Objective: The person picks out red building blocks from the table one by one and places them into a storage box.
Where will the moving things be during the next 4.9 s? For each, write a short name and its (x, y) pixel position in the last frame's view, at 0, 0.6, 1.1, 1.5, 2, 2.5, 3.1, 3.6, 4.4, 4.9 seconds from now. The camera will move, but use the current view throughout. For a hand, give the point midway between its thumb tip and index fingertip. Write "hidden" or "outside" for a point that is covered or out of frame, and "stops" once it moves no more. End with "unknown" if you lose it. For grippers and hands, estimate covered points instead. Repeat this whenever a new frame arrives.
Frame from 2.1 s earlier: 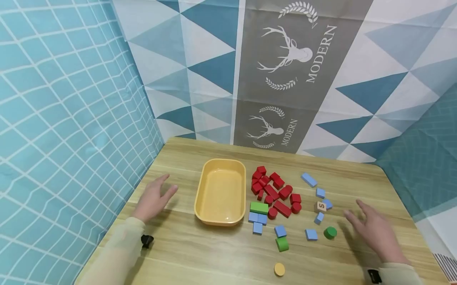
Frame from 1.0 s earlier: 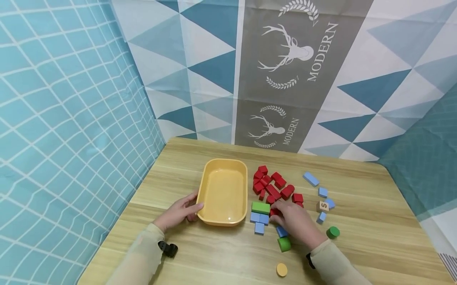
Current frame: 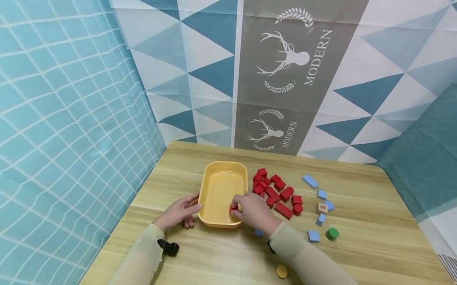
red cube block: (297, 199) (297, 199) (297, 199) (297, 200) (296, 201) (295, 199) (281, 194) (238, 199) stops
right hand: (228, 214) (227, 215) (230, 207) (277, 196) (287, 205) (287, 204) (270, 194) (232, 202) stops

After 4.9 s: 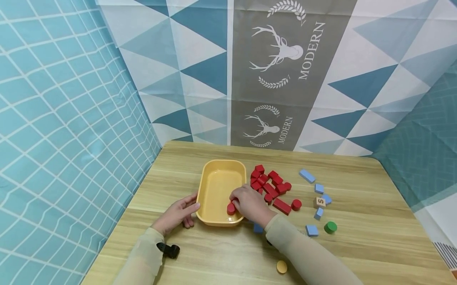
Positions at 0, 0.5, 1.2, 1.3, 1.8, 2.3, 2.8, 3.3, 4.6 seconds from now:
red cylinder block: (296, 204) (296, 204) (295, 205) (296, 204) (297, 202) (293, 200) (243, 195) (239, 196) (235, 195)
right hand: (227, 203) (228, 202) (292, 202) (292, 206) (290, 211) (287, 205) (238, 202) (232, 204) (231, 197)

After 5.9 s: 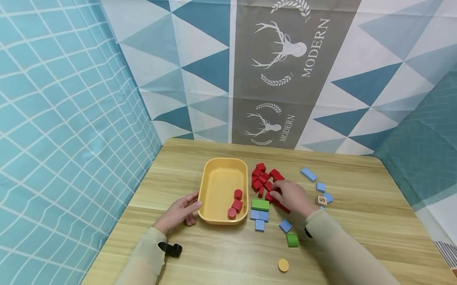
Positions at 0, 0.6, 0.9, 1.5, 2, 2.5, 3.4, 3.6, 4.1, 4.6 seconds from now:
red cylinder block: (269, 197) (268, 197) (268, 197) (268, 199) (236, 199) (224, 209) stops
right hand: (267, 193) (263, 200) (262, 202) (261, 204) (230, 201) (220, 215) (222, 214) (221, 212) (255, 194) (258, 203)

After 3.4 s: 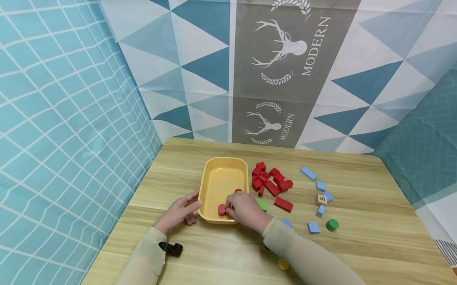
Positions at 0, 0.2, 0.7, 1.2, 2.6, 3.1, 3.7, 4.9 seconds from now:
long red rectangular block: (283, 204) (283, 204) hidden hidden (285, 205) (283, 205) (258, 179) (221, 197)
right hand: (222, 213) (221, 212) (255, 193) (258, 203) (268, 191) (268, 195) (247, 181) (220, 201)

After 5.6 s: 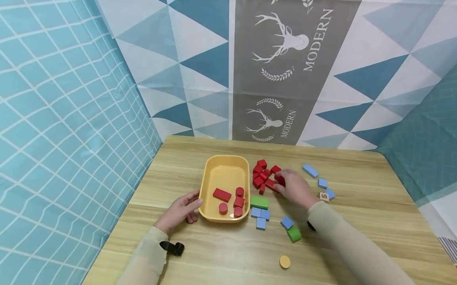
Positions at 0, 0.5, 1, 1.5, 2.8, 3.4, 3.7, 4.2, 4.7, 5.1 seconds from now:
long red rectangular block: (272, 184) (272, 185) (273, 185) (274, 187) (233, 183) stops
right hand: (271, 182) (273, 188) (274, 193) (277, 194) (232, 186) (232, 182) (250, 171) (293, 168) (286, 179) (281, 184)

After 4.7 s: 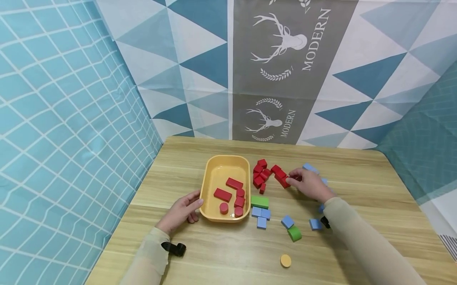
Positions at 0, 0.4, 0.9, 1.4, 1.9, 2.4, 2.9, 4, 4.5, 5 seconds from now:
chunky red block: (285, 183) (285, 182) (281, 187) (274, 191) (235, 191) (217, 207) stops
right hand: (286, 178) (282, 184) (278, 190) (271, 191) (228, 194) (212, 210) (212, 212) (211, 211) (213, 204) (283, 163)

